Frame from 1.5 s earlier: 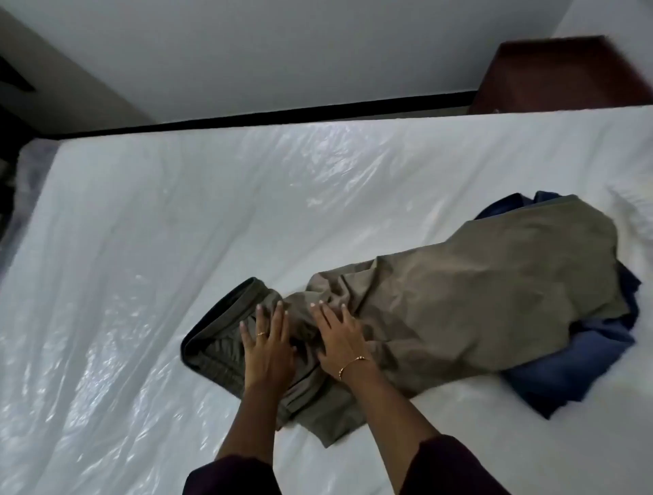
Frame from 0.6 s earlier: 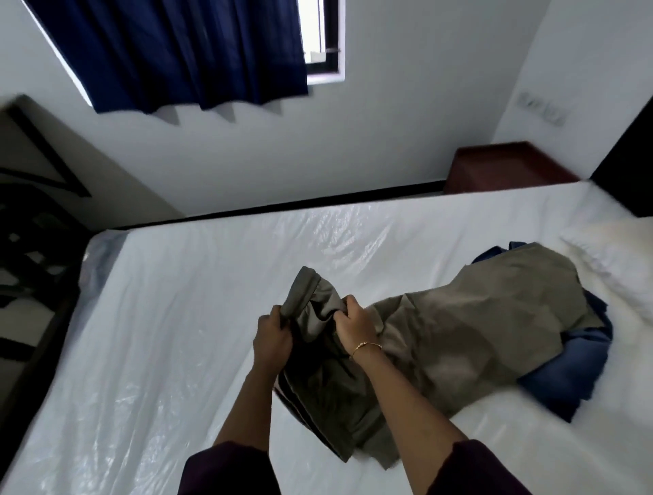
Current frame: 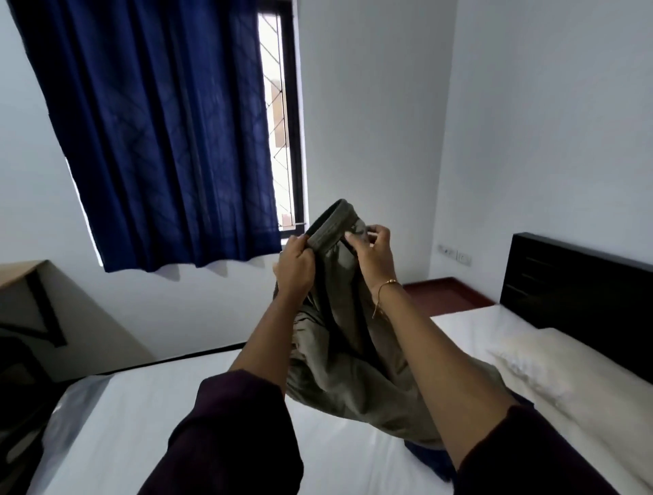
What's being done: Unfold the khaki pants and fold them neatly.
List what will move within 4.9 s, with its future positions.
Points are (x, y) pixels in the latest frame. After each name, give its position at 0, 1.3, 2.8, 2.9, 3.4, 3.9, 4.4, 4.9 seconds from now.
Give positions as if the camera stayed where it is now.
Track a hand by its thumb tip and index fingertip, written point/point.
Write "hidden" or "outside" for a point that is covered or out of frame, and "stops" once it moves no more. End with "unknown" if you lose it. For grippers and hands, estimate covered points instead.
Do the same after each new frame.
khaki pants: (347, 347) (397, 312) (362, 351) (366, 354) (374, 359) (382, 373) (383, 394) (379, 394)
left hand: (311, 250)/(322, 245) (348, 259)/(357, 245) (307, 241)/(301, 242) (303, 251)/(297, 253) (316, 255)/(299, 255) (369, 253)/(365, 247) (341, 269)/(348, 267) (296, 276)/(314, 260)
right hand: (344, 234)/(362, 226) (417, 208)/(424, 202) (367, 293)/(366, 274) (379, 278)/(373, 270) (380, 251)/(378, 238) (363, 244)/(378, 219) (367, 270)/(366, 263) (362, 338)/(348, 332)

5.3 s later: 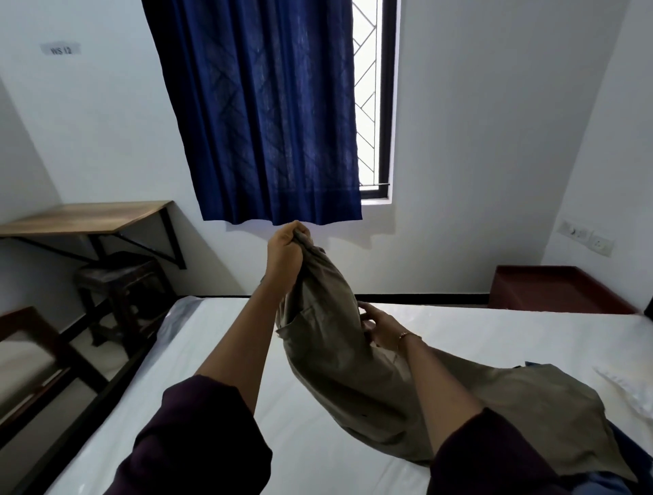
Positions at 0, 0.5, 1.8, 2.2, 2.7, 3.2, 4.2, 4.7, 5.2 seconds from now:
khaki pants: (383, 398) (427, 395) (346, 401) (329, 396) (247, 351) (237, 418) (242, 437) (274, 430) (314, 417)
blue jeans: (622, 464) (622, 464) (622, 464) (622, 464) (622, 464) (622, 464) (622, 464) (622, 464) (530, 440)
left hand: (289, 252)/(309, 243) (267, 288)/(285, 272) (182, 332)/(195, 328) (169, 351)/(175, 354) (153, 323)/(148, 321) (95, 454)/(106, 443) (274, 465)/(284, 472) (361, 422)/(363, 403) (398, 394)/(387, 385)
right hand: (369, 330)/(350, 318) (346, 407)/(348, 405) (344, 322)/(335, 321) (296, 329)/(289, 329) (237, 302)/(238, 295) (178, 486)/outside (330, 475)/(340, 455) (383, 454)/(389, 439) (422, 428)/(433, 420)

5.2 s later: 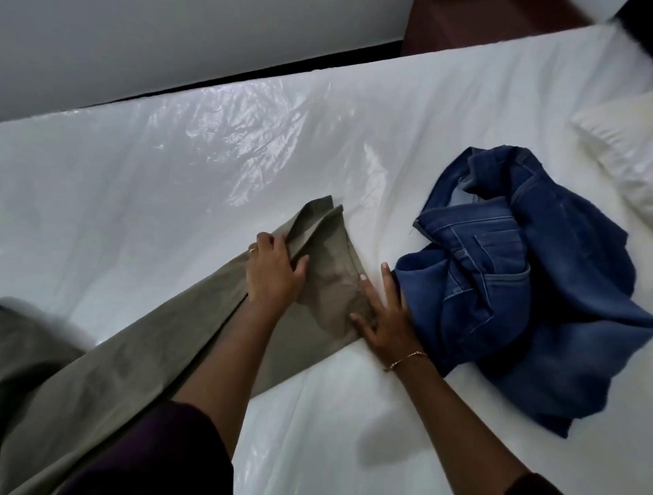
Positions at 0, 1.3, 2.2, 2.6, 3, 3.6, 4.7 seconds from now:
khaki pants: (143, 367) (126, 416) (215, 408) (214, 412) (204, 396) (236, 381) (267, 370)
blue jeans: (520, 281) (599, 246) stops
left hand: (300, 255)/(279, 243) (360, 216)/(355, 217) (450, 476)/(434, 414) (344, 365)/(343, 353) (303, 311)/(300, 306) (334, 300)/(326, 293) (360, 278)/(349, 277)
right hand: (349, 305)/(361, 276) (367, 239)/(331, 228) (505, 412)/(522, 397) (438, 371)/(424, 361) (433, 307)/(422, 296) (446, 301)/(449, 284) (427, 300)/(441, 281)

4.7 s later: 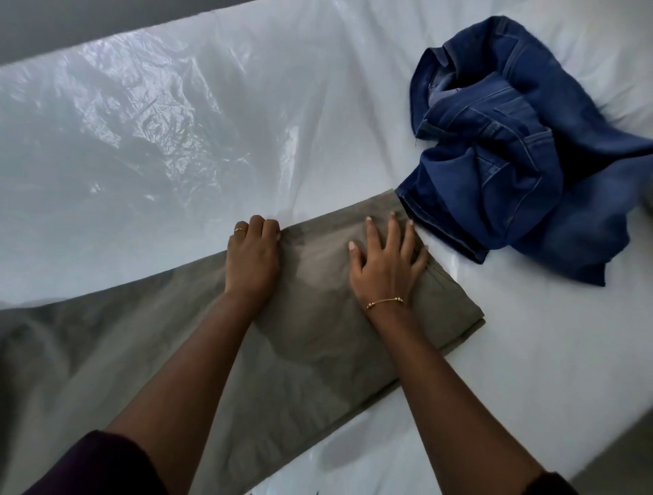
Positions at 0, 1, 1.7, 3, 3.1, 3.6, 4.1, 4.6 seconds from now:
khaki pants: (184, 357) (100, 431) (21, 476) outside outside outside outside (35, 491)
left hand: (276, 235)/(270, 239) (187, 362)/(182, 342) outside outside outside outside outside (114, 348)/(76, 305)
right hand: (356, 246)/(369, 225) (210, 355)/(228, 318) (38, 385)/(70, 338) outside outside outside outside (197, 343)/(218, 303)

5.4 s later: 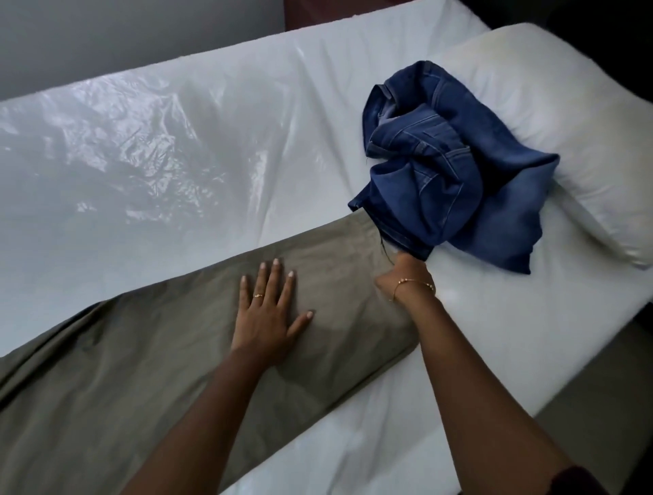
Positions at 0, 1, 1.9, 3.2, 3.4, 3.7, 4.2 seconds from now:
khaki pants: (194, 357) (95, 412) outside outside outside outside outside
left hand: (313, 307)/(289, 275) (249, 335)/(228, 299) (28, 357)/(68, 343) outside/(18, 382) outside outside outside
right hand: (380, 276)/(386, 260) (263, 351)/(270, 331) (72, 444)/(115, 383) outside outside outside (21, 459)/(56, 414)

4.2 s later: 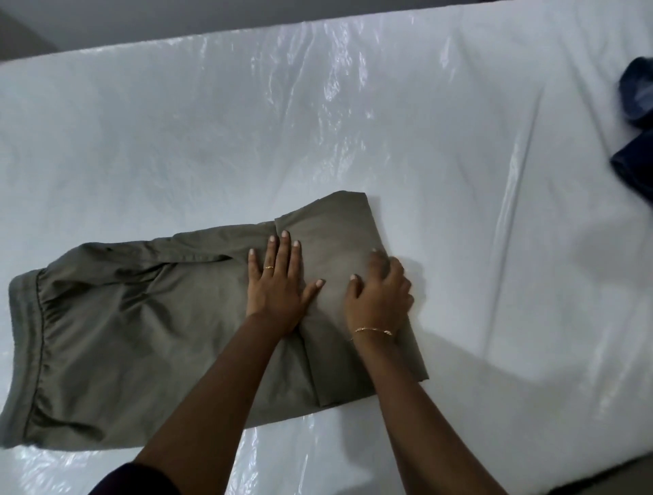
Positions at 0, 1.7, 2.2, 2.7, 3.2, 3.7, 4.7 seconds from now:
khaki pants: (214, 327) (163, 333) (122, 335) (100, 353) (123, 344) (126, 335) (147, 323)
left hand: (325, 276)/(293, 237) (218, 295)/(195, 269) unknown
right hand: (359, 278)/(376, 257) (244, 292)/(271, 258) (139, 265)/(181, 227) (64, 317)/(73, 296) (92, 320)/(92, 286) (90, 315)/(93, 280) (98, 344)/(105, 332)

